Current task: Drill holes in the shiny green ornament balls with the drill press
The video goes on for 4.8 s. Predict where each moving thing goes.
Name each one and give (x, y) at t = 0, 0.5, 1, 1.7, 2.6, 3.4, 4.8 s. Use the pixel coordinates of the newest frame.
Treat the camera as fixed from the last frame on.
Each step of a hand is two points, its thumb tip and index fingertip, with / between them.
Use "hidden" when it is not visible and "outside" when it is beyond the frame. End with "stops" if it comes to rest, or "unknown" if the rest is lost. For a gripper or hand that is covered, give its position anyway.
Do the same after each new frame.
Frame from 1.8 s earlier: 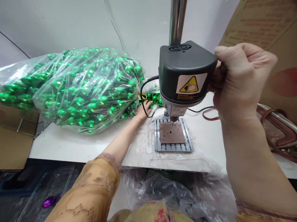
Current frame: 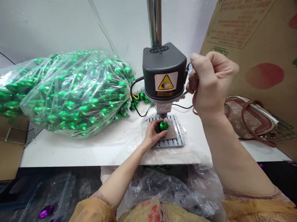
drill press feed lever: (190, 86) (188, 101) (188, 103) (187, 105) (189, 91) (187, 90) (189, 92)
shiny green ornament ball: (163, 126) (164, 126) (164, 126) (163, 127) (163, 176) hidden hidden
shiny green ornament ball: hidden hidden hidden hidden (138, 100) hidden (164, 126)
left hand: (167, 130)/(162, 120) (168, 131)/(162, 121) (168, 130)/(162, 121) (167, 131)/(162, 121) (139, 149)/(142, 147) unknown
right hand: (192, 53)/(204, 79) (199, 96)/(207, 114) (195, 107)/(202, 120) (191, 111)/(200, 125) (193, 67)/(203, 87) (194, 66)/(200, 88) (195, 62)/(204, 88)

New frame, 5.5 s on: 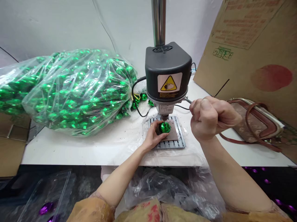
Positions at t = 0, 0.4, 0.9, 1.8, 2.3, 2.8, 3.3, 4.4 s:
drill press feed lever: (191, 103) (190, 105) (191, 101) (193, 92) (191, 92) (192, 90) (193, 93) (196, 91)
shiny green ornament ball: (165, 128) (165, 128) (165, 128) (162, 178) hidden hidden hidden hidden
shiny green ornament ball: hidden hidden hidden (143, 97) (140, 102) (135, 105) (155, 126) (165, 126)
left hand: (169, 133)/(163, 122) (169, 134)/(163, 123) (169, 133)/(163, 122) (165, 188)/(174, 189) (148, 102)/(148, 100) (139, 108)/(134, 105) (156, 128)/(154, 119) (167, 130)/(161, 121)
right hand: (201, 104)/(208, 120) (196, 111)/(207, 126) (199, 90)/(210, 112) (200, 65)/(207, 87) (200, 68)/(207, 87) (199, 66)/(206, 88) (199, 63)/(208, 88) (204, 60)/(210, 88)

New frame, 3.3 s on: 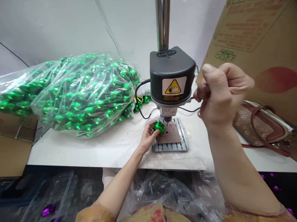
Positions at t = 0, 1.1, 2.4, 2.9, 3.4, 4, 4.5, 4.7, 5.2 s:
drill press feed lever: (197, 95) (200, 94) (194, 105) (194, 107) (194, 108) (196, 104) (199, 91) (198, 92) (197, 90)
shiny green ornament ball: (159, 128) (168, 128) (168, 130) (168, 130) (167, 130) (168, 130) (179, 179) (171, 179) hidden
left hand: (159, 129)/(157, 121) (170, 132)/(164, 123) (172, 135)/(166, 125) (172, 135)/(166, 124) (172, 135)/(166, 124) (172, 134)/(166, 124) (181, 188)/(187, 183) (148, 156)/(152, 154) unknown
right hand: (203, 66)/(213, 90) (208, 63)/(215, 91) (209, 97)/(217, 118) (202, 105)/(210, 124) (201, 117)/(211, 130) (204, 97)/(211, 117) (202, 66)/(214, 86) (202, 66)/(211, 87) (202, 67)/(210, 87)

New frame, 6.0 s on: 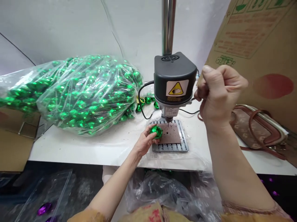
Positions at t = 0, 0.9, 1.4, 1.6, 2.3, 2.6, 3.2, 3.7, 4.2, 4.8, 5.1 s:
drill press feed lever: (198, 94) (200, 94) (197, 104) (195, 106) (194, 108) (194, 109) (202, 87) (200, 89) stops
shiny green ornament ball: (156, 132) (167, 130) (168, 130) (168, 130) (168, 130) (168, 130) (165, 140) (174, 178) (161, 153) (159, 139) (163, 129)
left hand: (157, 131)/(156, 125) (172, 133)/(168, 123) (172, 133)/(167, 124) (172, 133)/(167, 124) (172, 134)/(168, 124) (172, 133)/(168, 124) (170, 146)/(163, 135) (179, 194)/(174, 171) (168, 162)/(157, 148) (161, 141)/(155, 132) (163, 127)/(161, 123)
right hand: (205, 68)/(212, 89) (211, 64)/(212, 87) (208, 99)/(214, 117) (207, 104)/(213, 120) (202, 114)/(212, 128) (198, 120)/(209, 131) (201, 64)/(209, 81) (202, 65)/(211, 83) (204, 64)/(211, 82) stops

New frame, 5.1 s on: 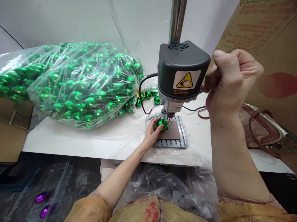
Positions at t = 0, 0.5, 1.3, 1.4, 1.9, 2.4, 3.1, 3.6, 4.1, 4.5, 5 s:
drill press feed lever: (209, 83) (210, 82) (207, 95) (204, 99) (199, 105) (199, 106) (210, 88) (206, 88) (206, 86) (209, 87) (209, 88)
shiny green ornament ball: (162, 125) (165, 125) (168, 127) (168, 126) (168, 126) (169, 126) (172, 173) hidden hidden hidden hidden
shiny green ornament ball: (157, 100) (157, 100) (157, 100) (157, 100) (157, 100) (157, 100) (157, 100) (157, 100) (148, 99) (149, 129) (163, 124)
left hand: (163, 123)/(161, 119) (168, 126)/(164, 119) (171, 130)/(167, 121) (171, 130)/(167, 121) (171, 130)/(167, 122) (171, 130)/(167, 122) (171, 187)/(180, 181) (145, 104)/(149, 101) (153, 102)/(149, 96) (148, 129)/(146, 124) (165, 127)/(161, 118)
right hand: (217, 52)/(224, 75) (218, 50)/(226, 75) (220, 70)/(222, 95) (221, 81)/(221, 104) (210, 111)/(217, 126) (207, 111)/(215, 126) (220, 59)/(223, 81) (215, 63)/(222, 82) (218, 62)/(224, 83) (219, 60)/(223, 83) (220, 55)/(223, 84)

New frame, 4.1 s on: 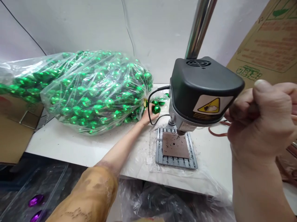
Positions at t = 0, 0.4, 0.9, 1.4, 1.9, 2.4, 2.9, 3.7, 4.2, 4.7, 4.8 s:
drill press feed lever: (236, 111) (239, 113) (240, 114) (238, 115) (232, 125) (224, 126) (222, 128) (238, 120) stops
shiny green ornament ball: (156, 109) (156, 144) (172, 139) (176, 141) (176, 141) (176, 142) (177, 141) (181, 203) hidden hidden hidden
left hand: (161, 112)/(156, 106) (155, 144)/(152, 136) (173, 142)/(169, 131) (179, 146)/(175, 134) (180, 147)/(175, 134) (180, 147)/(176, 135) (180, 147)/(176, 135) (178, 215)/(189, 214) (147, 121)/(151, 120) (151, 115)/(152, 111) (149, 120)/(149, 116)
right hand: (255, 86)/(262, 111) (258, 84)/(261, 111) (261, 80)/(258, 111) (259, 82)/(257, 113) (261, 114)/(257, 140) (239, 134)/(248, 155) (231, 144)/(239, 160) (259, 93)/(264, 121) (258, 94)/(259, 122) (258, 95)/(255, 122) (258, 94)/(255, 122)

